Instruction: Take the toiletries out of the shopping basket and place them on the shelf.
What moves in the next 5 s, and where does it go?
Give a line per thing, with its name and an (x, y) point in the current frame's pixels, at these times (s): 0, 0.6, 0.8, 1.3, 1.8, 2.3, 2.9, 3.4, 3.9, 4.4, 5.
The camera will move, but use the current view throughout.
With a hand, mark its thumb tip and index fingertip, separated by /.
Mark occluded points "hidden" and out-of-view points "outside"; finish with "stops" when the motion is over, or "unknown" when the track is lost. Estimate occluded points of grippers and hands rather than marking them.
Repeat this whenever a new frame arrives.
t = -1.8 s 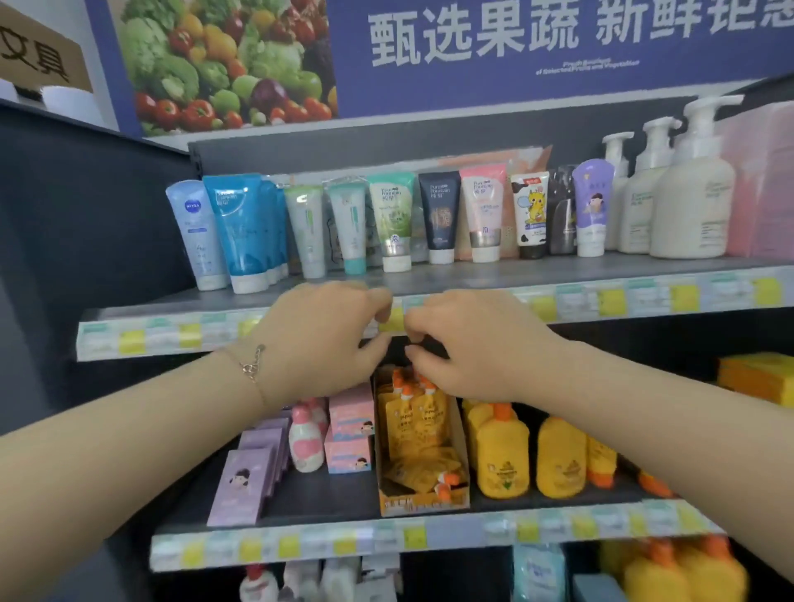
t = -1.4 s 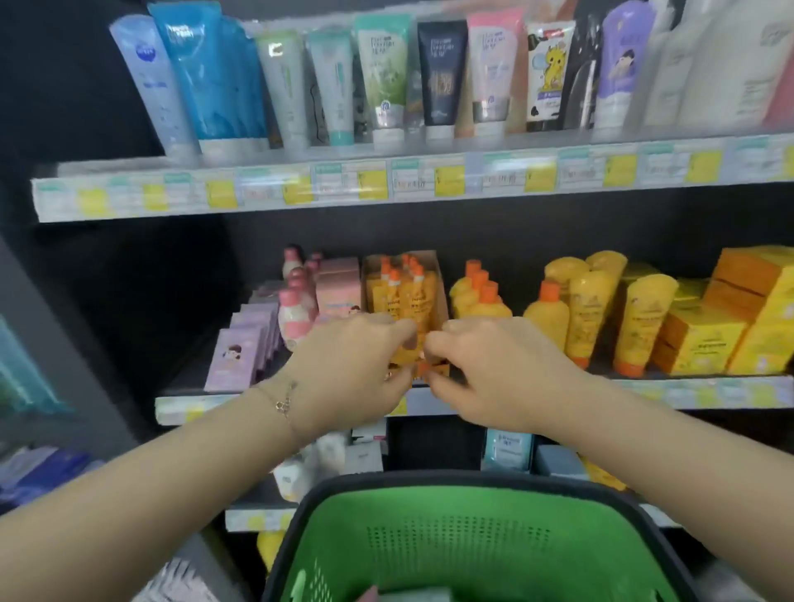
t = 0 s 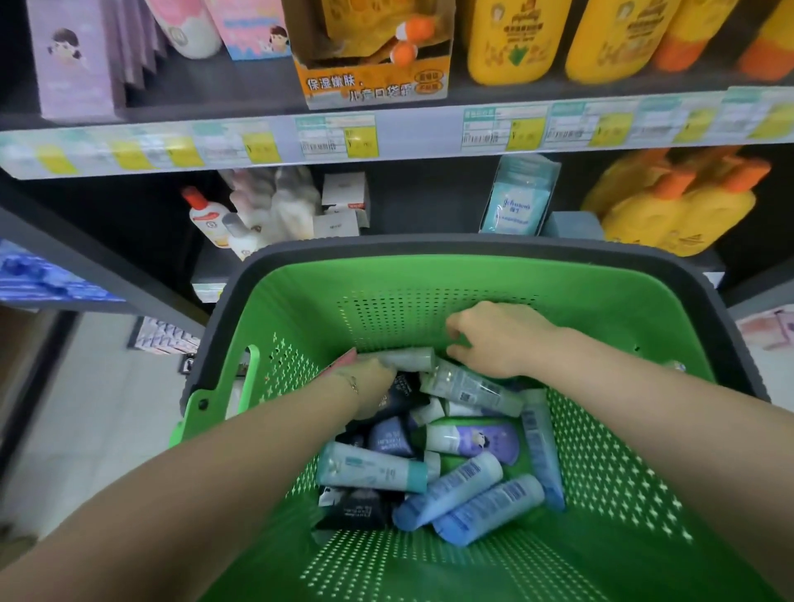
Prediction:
navy Pure Fountain tube: (397, 395) (400, 413) (404, 388) (407, 371) (403, 374) (405, 353) (358, 302) (306, 76) hidden hidden hidden
light green tube with white cap: (471, 389) (471, 389) (471, 389) (442, 436) (437, 442) (443, 392) (463, 379) hidden hidden hidden hidden
teal green tube: hidden (455, 374) (461, 377) (471, 377) (471, 377) (471, 377) (471, 377) (471, 377) hidden hidden hidden
left hand: (377, 391)/(384, 378) (373, 438)/(388, 382) (373, 420)/(389, 376) (411, 394)/(405, 365) (413, 394)/(404, 364) (404, 388)/(405, 341) (371, 321)/(367, 278) (323, 100)/outside unknown
right hand: (444, 348)/(453, 340) (458, 352)/(463, 348) (491, 383)/(485, 378) (480, 427)/(471, 408) (466, 442)/(468, 421) (456, 401)/(462, 351) (464, 336)/(459, 309) (459, 105)/(435, 55) unknown

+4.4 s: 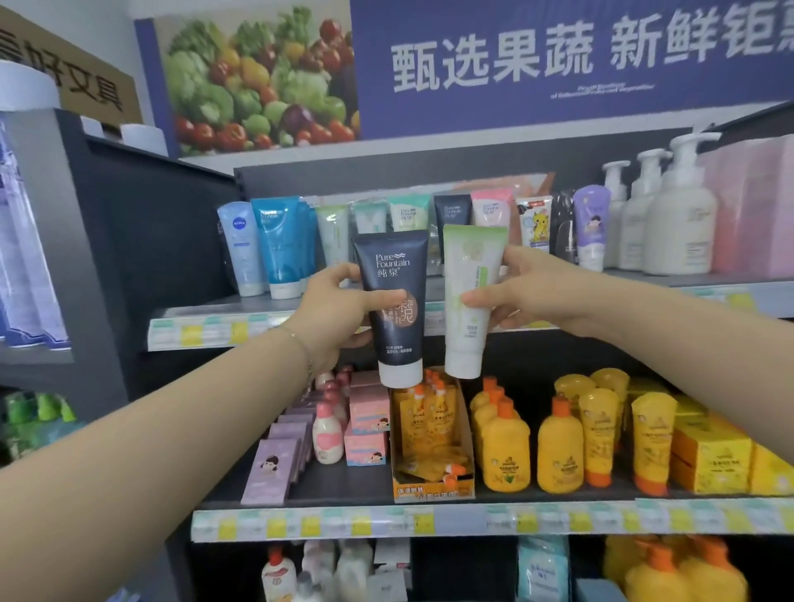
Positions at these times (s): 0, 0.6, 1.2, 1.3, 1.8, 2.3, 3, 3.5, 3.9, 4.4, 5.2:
navy Pure Fountain tube: (395, 307) (400, 235) (316, 227) (308, 230) (285, 240) (281, 236) (289, 246) (346, 233) (420, 217) (457, 205) (457, 229)
light green tube with white cap: (470, 299) (469, 242) (387, 222) (374, 226) (343, 230) (332, 240) stops
left hand: (405, 295)/(384, 278) (411, 218)/(390, 203) (323, 210)/(306, 198) (314, 213)/(299, 201) (286, 223)/(277, 212) (280, 220)/(272, 209) (287, 227)/(276, 217) (350, 217)/(335, 206) (430, 207)/(399, 209) (444, 226)/(446, 194) (456, 238)/(455, 231)
right hand: (462, 301)/(457, 276) (461, 235)/(462, 214) (378, 216)/(390, 200) (370, 219)/(378, 204) (340, 224)/(349, 213) (327, 236)/(341, 233) (337, 253)/(347, 253) (356, 259)/(366, 255) (422, 241)/(439, 243) (452, 226)/(466, 217) (460, 240)/(468, 241)

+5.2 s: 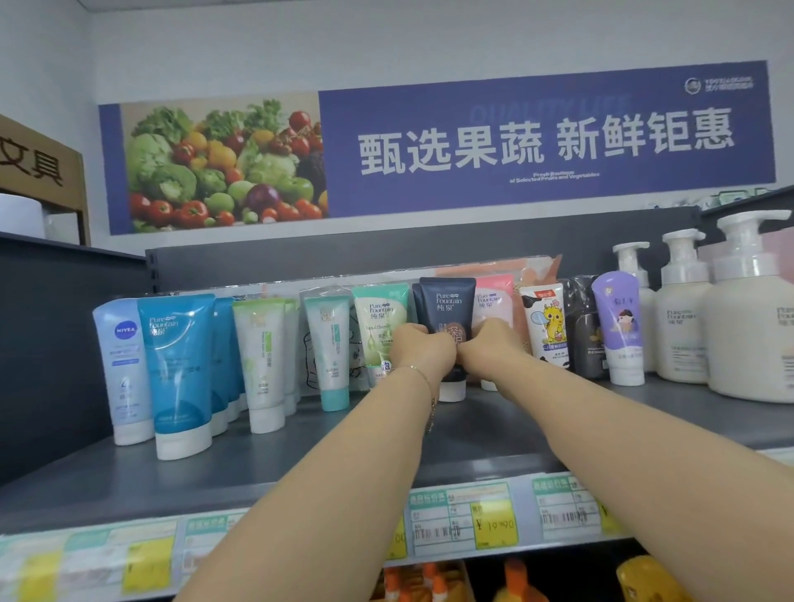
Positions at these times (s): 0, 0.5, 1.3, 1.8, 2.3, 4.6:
left hand: (449, 345)/(448, 337) (436, 356)/(445, 342) (430, 369)/(434, 362) (417, 414)/(421, 408) outside unknown
right hand: (451, 344)/(461, 343) (451, 358)/(464, 350) (455, 349)/(448, 340) (424, 407)/(420, 406) outside unknown

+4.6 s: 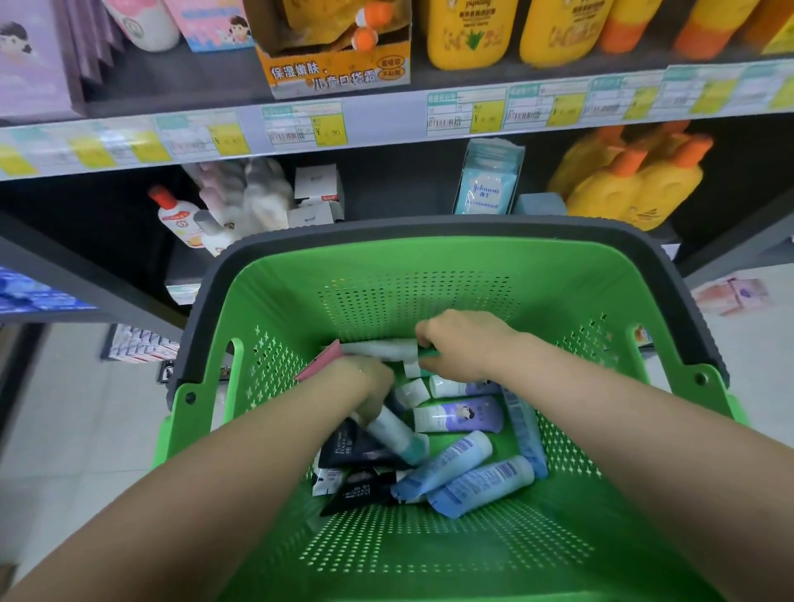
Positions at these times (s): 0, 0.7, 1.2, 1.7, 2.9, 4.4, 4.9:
pale aqua tube with teal cap: (392, 431) (395, 356) (397, 362) (399, 369) (378, 367) outside hidden
purple cartoon girl tube: (460, 416) (460, 416) (459, 419) (457, 422) (419, 389) outside hidden
left hand: (367, 421)/(370, 400) (393, 350)/(395, 324) unknown
right hand: (421, 355)/(427, 343) (478, 401)/(474, 389) unknown

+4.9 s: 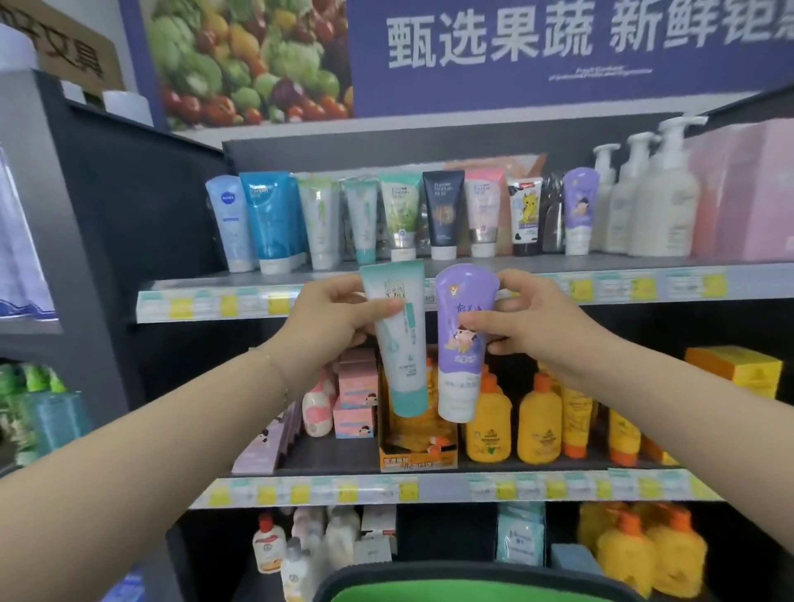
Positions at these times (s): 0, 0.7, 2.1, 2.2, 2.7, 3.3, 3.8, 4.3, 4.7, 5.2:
pale aqua tube with teal cap: (401, 336) (445, 239) (533, 211) (532, 209) (531, 211) (526, 217) (518, 217) (511, 205) (504, 203) (464, 203)
purple cartoon girl tube: (463, 340) (506, 246) (608, 191) (600, 194) (582, 211) (592, 214) stops
left hand: (400, 302)/(400, 290) (452, 188)/(439, 182) (579, 158)/(566, 152) (577, 157)/(564, 151) (572, 164)/(564, 155) (565, 169)/(561, 160) (557, 169)/(553, 162) (557, 156)/(551, 151) (568, 159)/(544, 154) (507, 213)/(493, 197)
right hand: (456, 316)/(462, 295) (504, 217)/(514, 199) (623, 170)/(616, 131) (615, 176)/(607, 138) (593, 198)/(589, 165) (610, 175)/(605, 178) (604, 181)/(589, 158) (561, 218)/(561, 193) (543, 211)/(541, 193) (493, 212)/(498, 194)

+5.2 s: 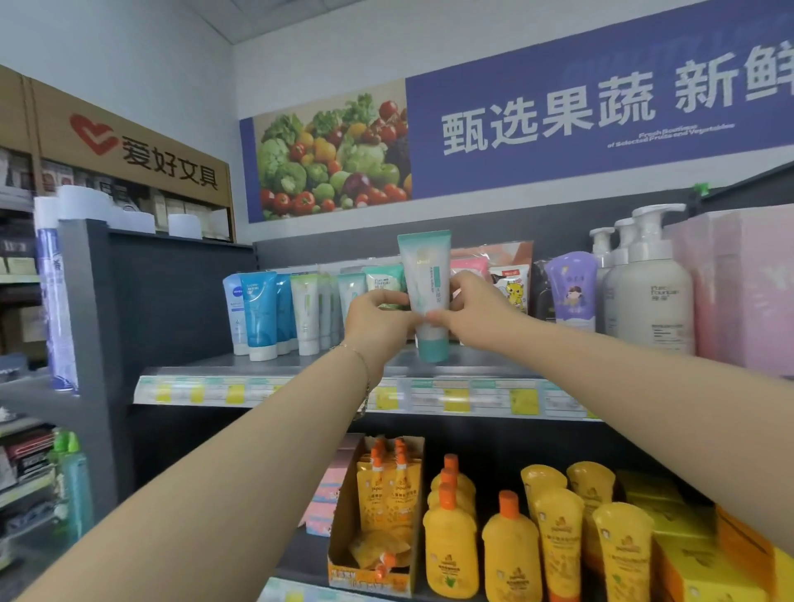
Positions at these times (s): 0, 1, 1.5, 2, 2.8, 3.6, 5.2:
pale aqua tube with teal cap: (428, 295) (359, 301) (366, 310) (364, 311) (358, 308) (358, 308) hidden
left hand: (427, 317)/(415, 301) (326, 308)/(330, 304) (327, 317)/(339, 315) (328, 323)/(342, 325) (310, 336)/(305, 338) outside outside
right hand: (420, 314)/(435, 293) (346, 310)/(346, 301) (351, 321)/(346, 317) (352, 324)/(343, 320) (303, 346)/(313, 334) outside outside

